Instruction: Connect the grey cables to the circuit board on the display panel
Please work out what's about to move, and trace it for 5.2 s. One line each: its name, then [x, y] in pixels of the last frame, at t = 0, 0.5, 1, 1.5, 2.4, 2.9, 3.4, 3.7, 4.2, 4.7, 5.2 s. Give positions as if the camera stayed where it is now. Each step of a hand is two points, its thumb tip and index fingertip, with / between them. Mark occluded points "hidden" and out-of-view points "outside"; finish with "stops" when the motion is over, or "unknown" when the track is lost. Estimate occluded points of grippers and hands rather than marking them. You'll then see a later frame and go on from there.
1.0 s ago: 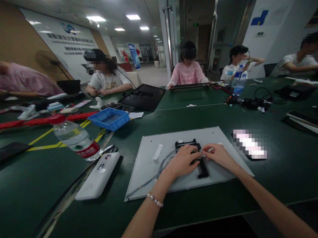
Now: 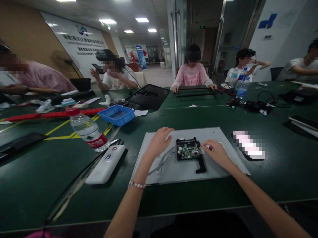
long white tape strip: [159, 149] [158, 152] [158, 155] [157, 146] [165, 160] [163, 156] [167, 160] [167, 159] [168, 161] [167, 159] [169, 162]
left hand: [171, 137]/[176, 131] [159, 145]/[162, 142] [161, 146]/[161, 146] [154, 139]/[152, 139] [162, 148]/[160, 149] [160, 148]/[160, 149] [166, 160]/[167, 156] [167, 159]/[167, 156] [164, 155]/[166, 155] stops
right hand: [204, 147]/[202, 148] [203, 149]/[201, 150] [204, 148]/[201, 149] [204, 148]/[201, 149] [189, 158]/[181, 147] [170, 165]/[170, 166] [171, 165]/[171, 166] [172, 168]/[171, 168] [170, 183]/[172, 178] [170, 181]/[167, 170] [175, 186]/[171, 177]

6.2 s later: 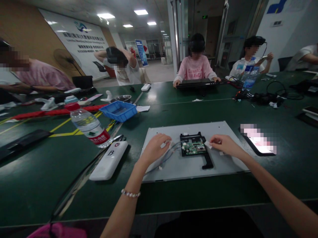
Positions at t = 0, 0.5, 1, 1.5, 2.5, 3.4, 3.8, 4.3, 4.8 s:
long white tape strip: [168, 144] [167, 137] stops
short white tape piece: [208, 144] [216, 141] stops
small white tape piece: [185, 134] [185, 134] [186, 135] [193, 133] [205, 129] [203, 131] [204, 130] [195, 132] [186, 134]
left hand: [169, 143]/[172, 144] [167, 144]/[169, 144] [170, 146]/[171, 141] [169, 145]/[171, 142] [183, 137]/[184, 123] [186, 156]/[184, 131] stops
right hand: [211, 144]/[210, 145] [216, 137]/[214, 132] [187, 136]/[185, 135] [204, 128]/[201, 129] [219, 137]/[216, 138] [205, 131]/[205, 131] [205, 129]/[203, 130] [187, 135]/[186, 136] [189, 135]/[186, 134]

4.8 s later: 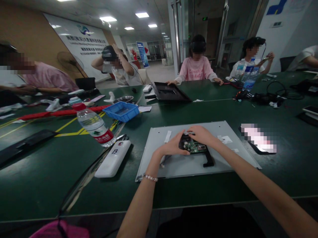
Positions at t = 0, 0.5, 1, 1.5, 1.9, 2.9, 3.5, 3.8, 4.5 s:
long white tape strip: [167, 137] [167, 137] [167, 137] [167, 137] [167, 137] [167, 133] [169, 143] [172, 150] [169, 148]
short white tape piece: [218, 140] [218, 140] [216, 139] [209, 144] [208, 144] [209, 145] [210, 144] [210, 145] [210, 148]
grey cables: [165, 159] [165, 159] [165, 159] [165, 159] [165, 159] [165, 159] [165, 159] [165, 159] [174, 149]
left hand: [189, 155]/[185, 130] [195, 155]/[194, 128] [202, 151]/[207, 141] [207, 153]/[210, 141] [206, 152]/[209, 147] [168, 136]/[171, 126] [165, 135]/[166, 136] [167, 145]/[168, 140] [170, 158]/[173, 148]
right hand: [190, 134]/[187, 133] [220, 138]/[216, 134] [219, 137]/[216, 136] [211, 144]/[210, 143] [209, 145]/[208, 144] [211, 141]/[208, 141] [211, 139]/[208, 139] [201, 143]/[194, 138] [177, 158]/[176, 159]

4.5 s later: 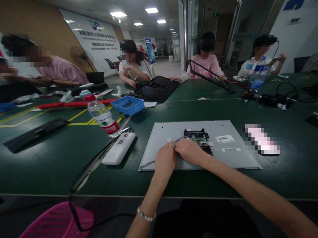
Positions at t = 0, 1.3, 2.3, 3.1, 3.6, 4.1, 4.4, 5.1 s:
long white tape strip: [170, 142] [177, 149] [166, 136] stops
short white tape piece: [211, 144] [212, 141] [211, 141] [219, 138] stops
small white tape piece: [188, 130] [188, 130] [188, 130] [190, 129] [202, 129] [214, 128] stops
grey cables: [176, 143] [169, 145] stops
left hand: [172, 151]/[174, 142] [180, 151]/[178, 143] [168, 142]/[168, 142] [191, 130]/[190, 131] [209, 125]/[210, 127] [201, 130]/[201, 119] [189, 147]/[188, 123] [189, 149]/[188, 126]
right hand: [178, 152]/[177, 153] [216, 141]/[212, 137] [213, 144]/[210, 139] [224, 134]/[222, 133] [226, 133]/[223, 130] [221, 136]/[218, 133] [222, 136]/[219, 135] [215, 129]/[212, 131]

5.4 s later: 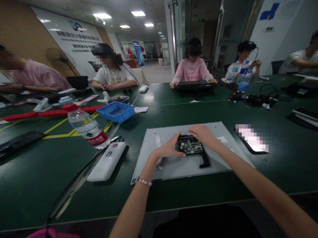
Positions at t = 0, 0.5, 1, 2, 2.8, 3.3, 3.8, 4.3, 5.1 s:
long white tape strip: [158, 141] [158, 141] [158, 141] [158, 141] [158, 141] [158, 141] [158, 144] [161, 145] [164, 152]
short white tape piece: [213, 141] [213, 141] [213, 141] [213, 142] [205, 146] [207, 146] [205, 148] stops
small white tape piece: [198, 132] [183, 133] stops
left hand: [185, 157]/[182, 131] [185, 157]/[181, 131] [185, 156]/[183, 129] [196, 152]/[202, 143] [204, 156]/[206, 149] [204, 156]/[207, 146] [160, 134]/[162, 127] [157, 136]/[159, 137] [162, 150]/[162, 141]
right hand: [191, 133]/[189, 133] [185, 136]/[183, 137] [214, 137]/[209, 133] [215, 141]/[214, 141] [207, 146]/[204, 146] [208, 145]/[206, 144] [210, 143]/[208, 145] [211, 140]/[208, 142] [174, 163]/[165, 156]

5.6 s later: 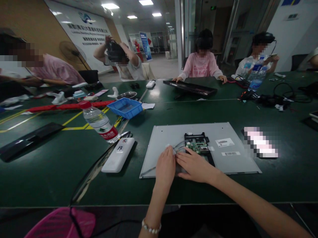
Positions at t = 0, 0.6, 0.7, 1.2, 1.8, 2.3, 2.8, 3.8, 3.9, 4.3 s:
long white tape strip: [171, 148] [174, 152] [173, 151] [171, 147] [169, 142] [169, 137] stops
short white tape piece: [211, 149] [211, 149] [211, 148] [211, 146] [219, 144] hidden hidden [217, 141] stops
small white tape piece: [189, 134] [189, 134] [189, 134] [189, 134] [189, 134] [189, 134] [189, 130] [212, 125] stops
grey cables: [176, 148] [180, 141] stops
left hand: [172, 156]/[174, 148] [174, 155]/[174, 147] [174, 155]/[174, 147] [174, 152]/[176, 152] [172, 150]/[171, 143] [173, 147]/[166, 136] [179, 136]/[172, 125] [171, 134]/[166, 124] stops
right hand: [178, 176]/[175, 161] [195, 168]/[188, 157] [207, 153]/[201, 148] [213, 148]/[211, 147] [217, 148]/[214, 137] [213, 148]/[211, 136] [189, 132]/[187, 131] [213, 129]/[212, 122] stops

